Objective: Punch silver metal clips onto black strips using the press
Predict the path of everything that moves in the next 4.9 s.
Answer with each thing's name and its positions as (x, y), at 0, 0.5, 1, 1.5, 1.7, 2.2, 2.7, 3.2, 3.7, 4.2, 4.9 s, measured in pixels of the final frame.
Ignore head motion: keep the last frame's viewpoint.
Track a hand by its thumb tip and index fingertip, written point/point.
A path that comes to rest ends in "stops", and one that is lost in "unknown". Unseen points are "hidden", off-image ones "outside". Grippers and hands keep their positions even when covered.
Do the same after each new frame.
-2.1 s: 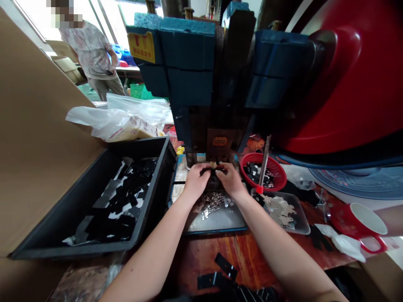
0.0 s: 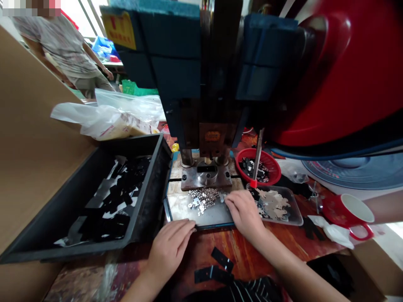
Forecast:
black strip: (206, 169) (206, 169) (206, 169) (206, 169) (206, 169) (206, 169) (206, 169) (203, 168) (241, 168) hidden hidden
thin silver metal blade: hidden (184, 192) (199, 170) (203, 169) hidden hidden hidden hidden hidden hidden hidden
left hand: (188, 232)/(197, 222) (190, 191)/(193, 184) (199, 170)/(200, 169) (200, 165)/(203, 165) (200, 166)/(203, 165) (194, 166)/(195, 162) (189, 189)/(188, 181) (179, 188)/(178, 182) (193, 204)/(195, 200) (198, 203)/(198, 200) (197, 203)/(200, 198)
right hand: (228, 202)/(223, 202) (207, 171)/(205, 170) (213, 170)/(208, 165) (212, 172)/(207, 168) (210, 173)/(207, 169) (233, 170)/(225, 168) (256, 182)/(243, 183) (217, 168)/(218, 165) (246, 163)/(246, 163) (226, 199)/(222, 199) (217, 199)/(216, 200)

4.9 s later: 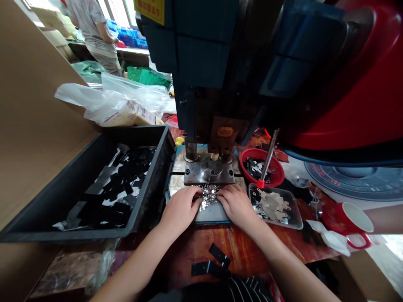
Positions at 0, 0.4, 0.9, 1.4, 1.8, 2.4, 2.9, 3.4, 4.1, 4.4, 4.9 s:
black strip: (220, 256) (220, 256) (220, 256) (220, 256) (220, 256) (220, 256) (221, 255) (221, 245) (215, 237) (206, 234) hidden
black strip: (219, 271) (219, 271) (219, 271) (219, 271) (219, 271) (219, 271) (219, 271) (219, 262) (220, 250) (220, 251) (215, 239)
left hand: (199, 199)/(203, 194) (200, 197)/(203, 196) (197, 196)/(199, 194) (196, 198)/(201, 197) (193, 188)/(196, 185) (186, 189)/(187, 186) (188, 214)/(192, 208) (216, 250)/(217, 238) (210, 241)/(213, 238) (199, 237)/(201, 232) (211, 241)/(214, 244)
right hand: (219, 196)/(218, 197) (221, 199)/(220, 201) (219, 204)/(218, 204) (217, 171)/(216, 172) (214, 175)/(212, 166) (226, 194)/(220, 193) (226, 269)/(227, 259) (229, 249)/(228, 243) (227, 236)/(221, 234) (225, 252)/(223, 244) (221, 239)/(223, 240)

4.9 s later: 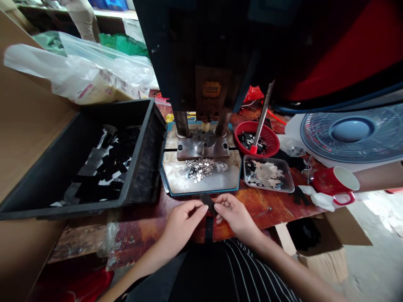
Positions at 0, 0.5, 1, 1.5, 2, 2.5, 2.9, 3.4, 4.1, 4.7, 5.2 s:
black strip: (209, 230) (209, 230) (209, 230) (209, 230) (209, 229) (209, 229) (203, 215) (203, 192) (201, 185) (204, 175) (201, 133)
black strip: (208, 204) (209, 203) (208, 204) (220, 194) (280, 175) (299, 171) hidden hidden hidden hidden hidden
left hand: (205, 207)/(209, 209) (206, 201)/(211, 203) (206, 200)/(211, 204) (209, 208)/(214, 207) (200, 241)/(214, 226) (197, 241)/(215, 227) (197, 215)/(204, 209) (196, 187)/(199, 189) (195, 191)/(197, 179) (198, 181)/(203, 174) (198, 136)/(201, 135)
right hand: (215, 205)/(217, 206) (213, 210)/(212, 190) (214, 207)/(212, 188) (220, 199)/(226, 204) (280, 179)/(280, 177) (297, 158)/(298, 153) (252, 185)/(246, 181) (212, 190)/(204, 191) (214, 190)/(209, 185) (213, 178)/(208, 180) (209, 136)/(207, 137)

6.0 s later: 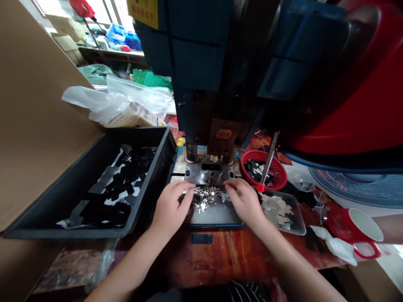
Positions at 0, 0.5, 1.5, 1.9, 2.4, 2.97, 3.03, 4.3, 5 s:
thin silver metal blade: hidden (185, 205) (190, 210) (190, 214) (197, 179) hidden hidden hidden (183, 195)
left hand: (192, 190)/(195, 187) (190, 216)/(194, 205) (187, 228)/(192, 213) (182, 222)/(189, 217) (195, 179)/(196, 175) (199, 168)/(201, 164) (199, 167)/(201, 164) (200, 163)/(201, 159) (181, 198)/(183, 190)
right hand: (226, 187)/(221, 186) (229, 220)/(224, 215) (238, 218)/(234, 209) (232, 224)/(228, 223) (214, 164)/(214, 166) (211, 172)/(209, 167) (211, 173)/(209, 167) (231, 173)/(226, 167) (258, 182)/(244, 180)

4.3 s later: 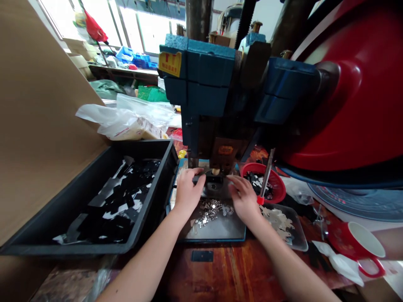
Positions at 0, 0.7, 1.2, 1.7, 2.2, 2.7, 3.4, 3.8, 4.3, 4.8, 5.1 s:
black strip: (202, 256) (202, 256) (202, 256) (202, 256) (202, 256) (202, 256) (202, 256) (202, 256) (202, 258) (208, 256) (205, 233)
thin silver metal blade: hidden (186, 208) (190, 213) (191, 214) (192, 216) (194, 217) hidden hidden hidden hidden hidden
left hand: (203, 176)/(204, 171) (184, 211)/(186, 203) (187, 214)/(186, 212) (191, 224)/(193, 214) (192, 239)/(197, 227) (193, 224)/(198, 222) (192, 216)/(197, 211) (188, 228)/(192, 221) (191, 242)/(197, 235) (199, 257)/(206, 254) (203, 239)/(206, 242)
right hand: (233, 186)/(228, 180) (259, 195)/(246, 193) (222, 179)/(224, 181) (241, 198)/(240, 196) (220, 210)/(219, 211) (218, 179)/(217, 180) (222, 183)/(212, 179) (226, 198)/(219, 196) (212, 264)/(209, 258) (218, 243)/(215, 256) (218, 226)/(211, 229)

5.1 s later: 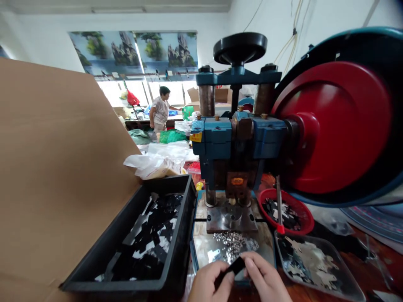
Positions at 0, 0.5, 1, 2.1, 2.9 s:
black strip: (233, 268) (233, 242) (236, 240) (227, 245) (231, 205)
left hand: (231, 275)/(236, 280) (226, 247)/(229, 241) (230, 243)/(230, 235) (227, 246)/(229, 236) (225, 205)/(226, 201)
right hand: (244, 259)/(238, 264) (244, 239)/(239, 241) (248, 237)/(240, 241) unknown

